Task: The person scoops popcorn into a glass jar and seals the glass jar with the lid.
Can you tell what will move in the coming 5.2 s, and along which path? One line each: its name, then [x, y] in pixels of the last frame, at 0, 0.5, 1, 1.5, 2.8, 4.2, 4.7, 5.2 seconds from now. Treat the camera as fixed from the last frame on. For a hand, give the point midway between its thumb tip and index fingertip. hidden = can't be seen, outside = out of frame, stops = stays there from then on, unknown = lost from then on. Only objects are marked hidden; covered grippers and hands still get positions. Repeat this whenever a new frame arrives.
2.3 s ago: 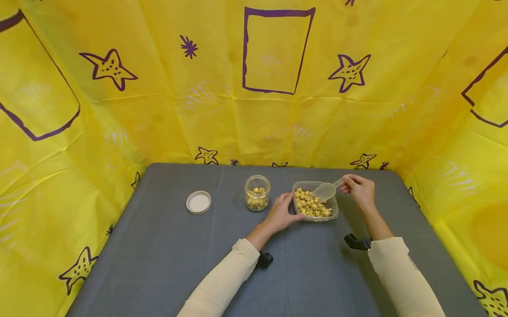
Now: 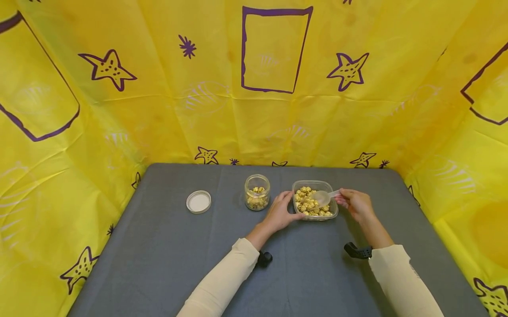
translucent plastic scoop: [324, 197] [322, 196] [324, 193] [325, 191] [326, 185] [321, 179] [315, 177] [307, 175]
right hand: [338, 191] [339, 191] [344, 188] [344, 184] [346, 178] [343, 170] [336, 168] [328, 167]

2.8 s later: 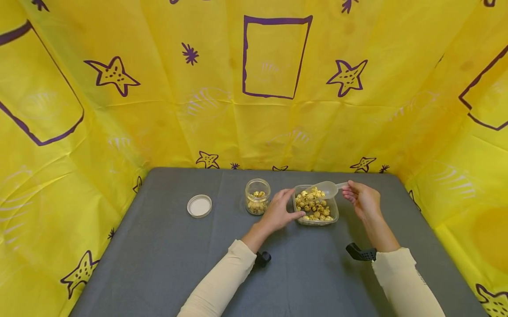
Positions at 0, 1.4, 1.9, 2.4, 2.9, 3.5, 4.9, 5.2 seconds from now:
translucent plastic scoop: [326, 189] [321, 183] [315, 181] [307, 179] [298, 179] [289, 179] [283, 178] [281, 177]
left hand: [298, 201] [289, 191] [281, 188] [271, 185] [260, 184] [253, 188] stops
right hand: [346, 182] [342, 174] [336, 172] [328, 171] [321, 171] [309, 171] [303, 168] [300, 163]

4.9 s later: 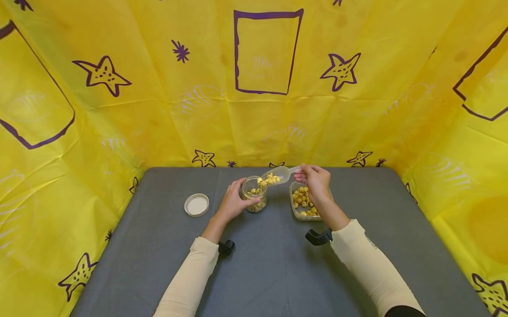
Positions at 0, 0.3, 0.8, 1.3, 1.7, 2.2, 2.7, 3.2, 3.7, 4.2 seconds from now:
translucent plastic scoop: [279, 175] [277, 174] [269, 174] [267, 175] [266, 176] [269, 175] [272, 176] [275, 174] [280, 173] [290, 172]
right hand: [299, 165] [295, 159] [280, 156] [273, 160] [273, 160] [283, 158] [287, 158] [293, 157] [299, 155] [311, 154]

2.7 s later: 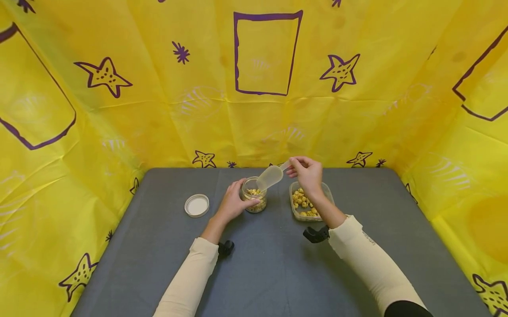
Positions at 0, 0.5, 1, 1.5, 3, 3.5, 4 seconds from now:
translucent plastic scoop: [271, 176] [275, 175] [280, 174] [290, 172] [319, 177] [324, 182] [324, 184]
left hand: [250, 190] [249, 189] [251, 186] [254, 183] [294, 194] [298, 199] [296, 202]
right hand: [287, 158] [293, 157] [299, 156] [311, 155] [341, 163] [342, 168] [340, 173]

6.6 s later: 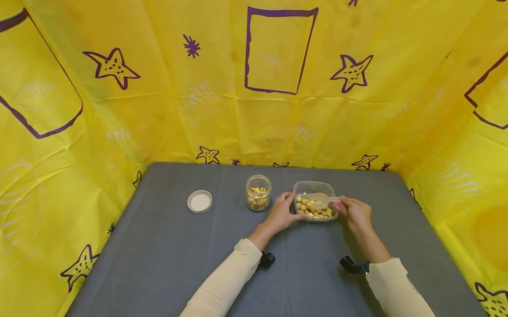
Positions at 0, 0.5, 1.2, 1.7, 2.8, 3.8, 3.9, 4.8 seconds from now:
translucent plastic scoop: [320, 200] [319, 199] [325, 196] [326, 194] [327, 189] [321, 181] [319, 181] [304, 176]
left hand: [300, 203] [300, 203] [300, 204] [299, 204] [298, 193] [291, 184] [290, 183] [274, 179]
right hand: [340, 198] [340, 195] [348, 195] [349, 191] [350, 183] [343, 174] [343, 174] [327, 169]

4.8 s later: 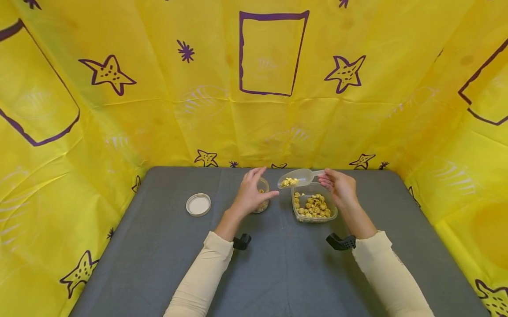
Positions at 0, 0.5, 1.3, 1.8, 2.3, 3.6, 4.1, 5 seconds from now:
translucent plastic scoop: [301, 177] [290, 176] [280, 174] [274, 174] [273, 174] [292, 168] [305, 170] [325, 175]
left hand: [270, 180] [258, 181] [252, 190] [252, 191] [252, 191] [250, 187] [254, 181] [280, 181]
right hand: [323, 169] [311, 167] [297, 161] [287, 159] [284, 157] [313, 152] [327, 153] [351, 159]

